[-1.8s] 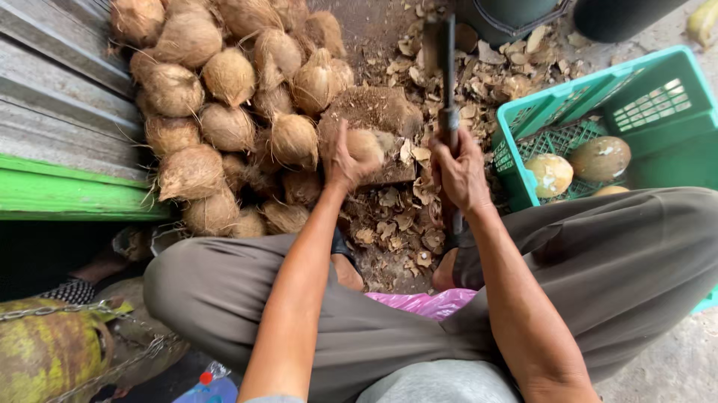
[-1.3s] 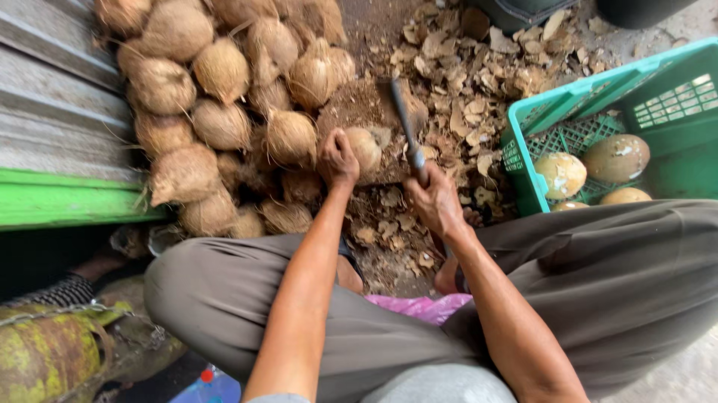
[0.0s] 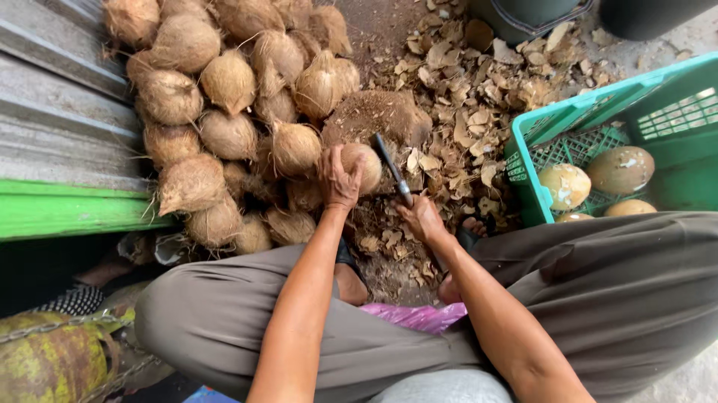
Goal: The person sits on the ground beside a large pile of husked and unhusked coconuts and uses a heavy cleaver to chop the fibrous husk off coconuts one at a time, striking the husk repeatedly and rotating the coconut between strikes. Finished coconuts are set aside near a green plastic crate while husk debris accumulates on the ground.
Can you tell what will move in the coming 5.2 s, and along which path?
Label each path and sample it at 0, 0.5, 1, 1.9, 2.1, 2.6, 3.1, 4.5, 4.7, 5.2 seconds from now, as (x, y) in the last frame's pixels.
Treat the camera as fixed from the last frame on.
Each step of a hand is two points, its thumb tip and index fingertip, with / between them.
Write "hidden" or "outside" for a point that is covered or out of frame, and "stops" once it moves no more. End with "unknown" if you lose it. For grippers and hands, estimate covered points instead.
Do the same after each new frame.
cleaver with wooden handle: (404, 188) (405, 184) (407, 183) (431, 157) (411, 185) (407, 186) (413, 174) (448, 156) stops
brown fibrous coconut: (356, 169) (358, 168) (352, 148) (359, 163) (360, 164) (357, 162) (354, 161) (354, 173) (353, 172) (360, 173)
left hand: (361, 152)/(344, 147) (370, 171)/(343, 151) (353, 142)/(338, 135) (354, 131)/(350, 141) (354, 129)/(348, 145) (345, 133)/(344, 150) (345, 126)/(341, 145) (344, 157)/(345, 151) (344, 156)/(346, 148) (356, 153)/(352, 148)
right hand: (392, 201)/(402, 213) (393, 198)/(404, 211) (395, 196)/(412, 209) (413, 174)/(426, 192) (399, 195)/(405, 206) (395, 197)/(404, 212) (395, 190)/(407, 207) (392, 140)/(389, 141) (394, 172)/(377, 148) (421, 179)/(429, 185)

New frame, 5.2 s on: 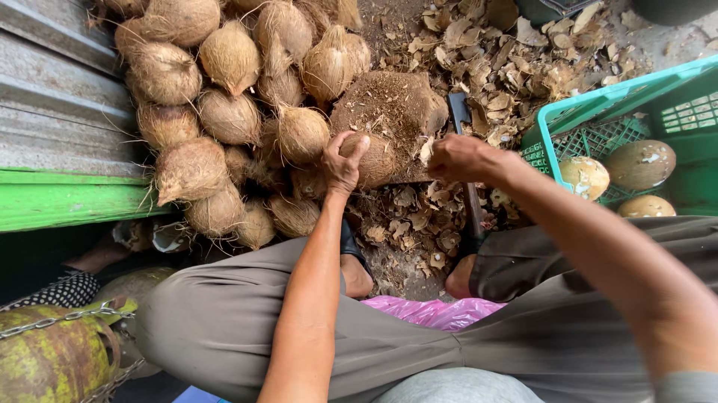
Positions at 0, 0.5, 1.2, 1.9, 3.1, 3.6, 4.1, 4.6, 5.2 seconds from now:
cleaver with wooden handle: (463, 139) (463, 139) (473, 124) (440, 168) (449, 156) (441, 150) (463, 146) (447, 156) (429, 164)
brown fibrous coconut: (367, 160) (368, 155) (381, 142) stops
left hand: (363, 138)/(358, 132) (366, 130)/(358, 131) (387, 119)/(366, 116) (364, 102)/(368, 118) (363, 111)/(365, 127) (361, 100)/(366, 117) (361, 100)/(366, 117) (363, 104)/(367, 125) (368, 107)/(371, 124)
right hand: (430, 167)/(438, 174) (582, 0)/(584, 8) (455, 151)/(467, 136) (429, 189)/(436, 193) (428, 176)/(434, 188) (431, 176)/(436, 180) (430, 172)/(439, 187) (420, 175)/(425, 188) (424, 185)/(428, 194)

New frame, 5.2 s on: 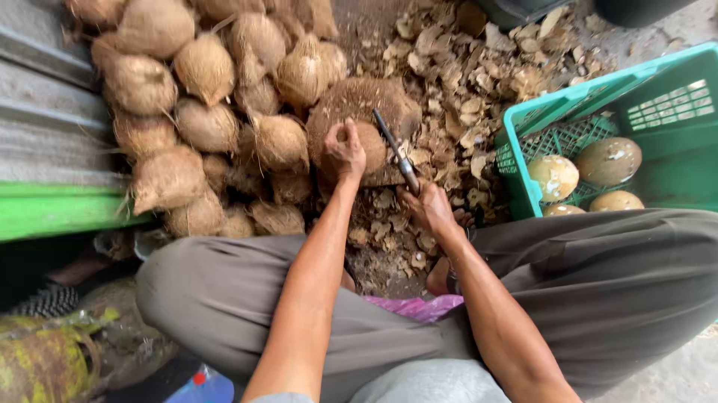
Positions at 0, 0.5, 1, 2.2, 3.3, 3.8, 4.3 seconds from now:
cleaver with wooden handle: (405, 167) (401, 162) (425, 149) (408, 160) (431, 142) (437, 155) (402, 172)
left hand: (347, 112)/(352, 129) (352, 110)/(340, 119) (341, 115)/(347, 130) (348, 114)/(351, 127) (345, 119)/(345, 134) stops

